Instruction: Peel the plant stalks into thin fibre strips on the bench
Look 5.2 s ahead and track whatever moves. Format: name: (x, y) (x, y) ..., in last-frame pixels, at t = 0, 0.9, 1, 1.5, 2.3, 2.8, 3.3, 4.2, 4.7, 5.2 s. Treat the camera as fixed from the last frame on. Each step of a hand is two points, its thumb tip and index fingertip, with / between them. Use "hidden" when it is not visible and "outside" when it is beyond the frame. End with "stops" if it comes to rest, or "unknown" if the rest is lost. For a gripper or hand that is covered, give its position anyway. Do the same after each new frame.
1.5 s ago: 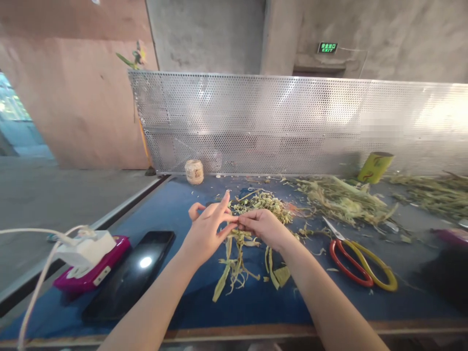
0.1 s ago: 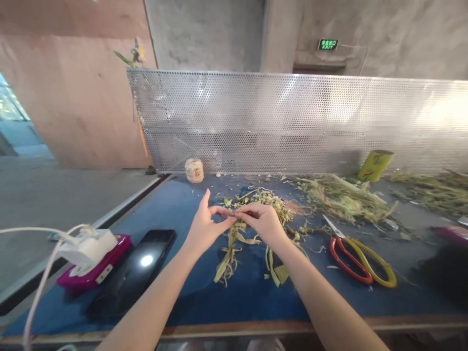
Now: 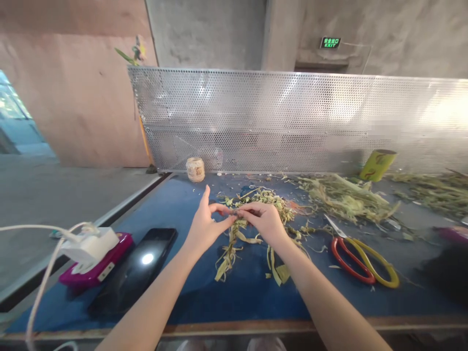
left hand: (236, 215)/(207, 186) (232, 213)/(220, 202) (232, 213)/(221, 202) (235, 215)/(215, 201) (234, 215)/(205, 191) (233, 213)/(207, 194) (226, 209)/(211, 200) (232, 210)/(225, 201) (227, 204)/(219, 196) (230, 206)/(221, 198)
right hand: (240, 213)/(237, 213) (242, 215)/(233, 217) (242, 215)/(233, 217) (241, 216)/(233, 217) (245, 217)/(239, 218) (242, 215)/(236, 218) (239, 214)/(240, 217) (249, 212)/(250, 214) (247, 201)/(249, 203) (234, 215)/(234, 214)

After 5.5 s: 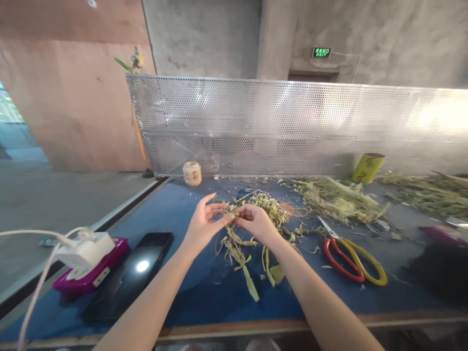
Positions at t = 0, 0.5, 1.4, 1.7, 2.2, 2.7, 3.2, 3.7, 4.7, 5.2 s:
red and yellow scissors: (349, 255) (349, 255) (349, 255) (349, 255) (349, 255) (349, 255) (349, 255) (355, 255) (377, 231) (278, 273)
frayed green plant stalk: (233, 240) (238, 237) (242, 239) (243, 238) (245, 239) (240, 236) (240, 237) (243, 235) (239, 241) (235, 240)
left hand: (229, 215)/(218, 195) (218, 206)/(213, 193) (230, 218)/(213, 195) (229, 218)/(216, 197) (228, 224)/(227, 199) (235, 218)/(220, 204) (235, 221)/(224, 207) (229, 221)/(219, 194) (226, 220)/(225, 192) (226, 217)/(221, 190)
right hand: (231, 220)/(237, 217) (239, 208)/(239, 209) (236, 219)/(232, 220) (238, 218)/(236, 220) (247, 218)/(245, 222) (241, 225)/(237, 228) (243, 224)/(236, 224) (324, 242)/(325, 241) (352, 221)/(366, 245) (276, 232)/(271, 285)

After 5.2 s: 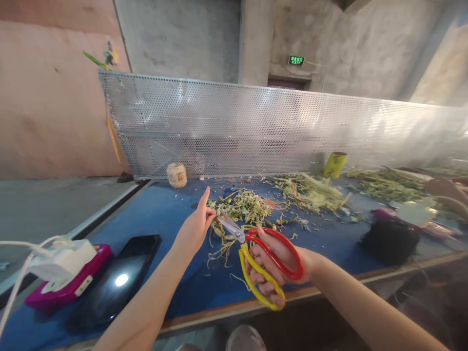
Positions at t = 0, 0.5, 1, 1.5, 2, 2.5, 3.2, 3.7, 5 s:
red and yellow scissors: (260, 255) (252, 247) (251, 246) (247, 242) (248, 242) (251, 238) stops
frayed green plant stalk: (222, 235) (221, 234) (220, 233) (218, 230) (220, 228) (220, 225) stops
left hand: (212, 214)/(207, 189) (213, 214)/(206, 186) (213, 214)/(195, 186) (212, 212)/(189, 185) (212, 211)/(186, 183) (210, 209)/(183, 184) (208, 208)/(193, 183) (211, 209)/(199, 184) (212, 209)/(207, 189)
right hand: (257, 222)/(254, 267) (251, 218)/(245, 257) (248, 217)/(245, 256) (244, 219)/(241, 252) (247, 217)/(241, 252) (251, 215)/(242, 249) (248, 219)/(243, 249) (253, 215)/(245, 249) (251, 215)/(246, 249)

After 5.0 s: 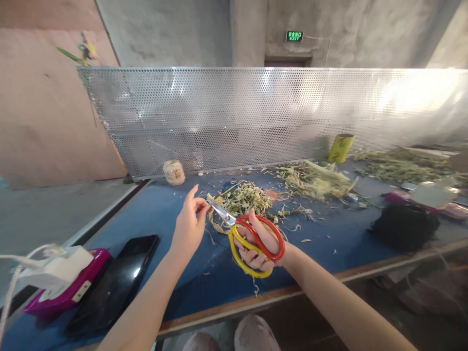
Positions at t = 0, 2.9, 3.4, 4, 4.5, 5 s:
red and yellow scissors: (246, 235) (329, 182) (320, 213) stops
frayed green plant stalk: (215, 221) (211, 234) stops
left hand: (206, 206)/(199, 185) (208, 212)/(212, 198) (210, 212)/(216, 202) (213, 215)/(219, 208) (208, 211)/(213, 203) (193, 205)/(194, 194)
right hand: (248, 209)/(243, 246) (303, 174)/(316, 184) unknown

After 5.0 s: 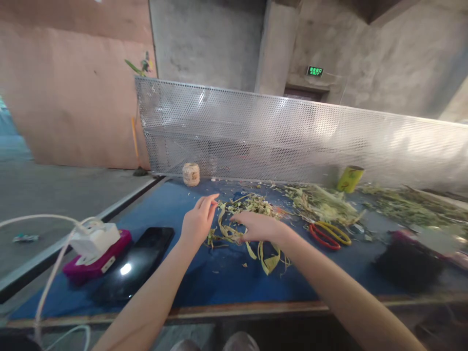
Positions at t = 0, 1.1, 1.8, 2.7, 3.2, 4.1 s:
frayed green plant stalk: (228, 234) (228, 234) (228, 234) (228, 234) (228, 234) (219, 202)
left hand: (215, 205)/(216, 196) (196, 211)/(198, 195) (210, 210)/(208, 193) (229, 213)/(217, 194) (210, 205)/(205, 199) (216, 203)/(202, 191)
right hand: (239, 242)/(232, 225) (222, 222)/(224, 229) (258, 187)/(257, 184) (232, 217)/(233, 219) (244, 203)/(244, 210) (235, 216)/(226, 210)

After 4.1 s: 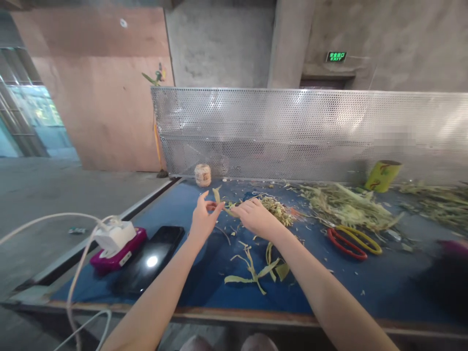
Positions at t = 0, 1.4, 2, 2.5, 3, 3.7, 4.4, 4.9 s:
frayed green plant stalk: (222, 203) (240, 208) hidden hidden hidden hidden hidden hidden
broad green stalk peel: (282, 271) (282, 271) (275, 263) (305, 215) (277, 179) (239, 202) (229, 197) (239, 202)
long narrow green fibre strip: (244, 279) (244, 279) (247, 282) (240, 270) stops
left hand: (222, 203)/(209, 192) (228, 207)/(216, 194) (265, 280)/(270, 238) (246, 251)/(256, 225) (242, 221)/(242, 206) (240, 215)/(236, 200) (232, 207)/(225, 193) (239, 217)/(228, 192)
right hand: (242, 217)/(232, 211) (257, 217)/(250, 212) (282, 267)/(272, 258) (308, 214)/(301, 219) (284, 167)/(276, 170) (265, 239)/(256, 222) (297, 227)/(297, 234) (239, 204)/(239, 204)

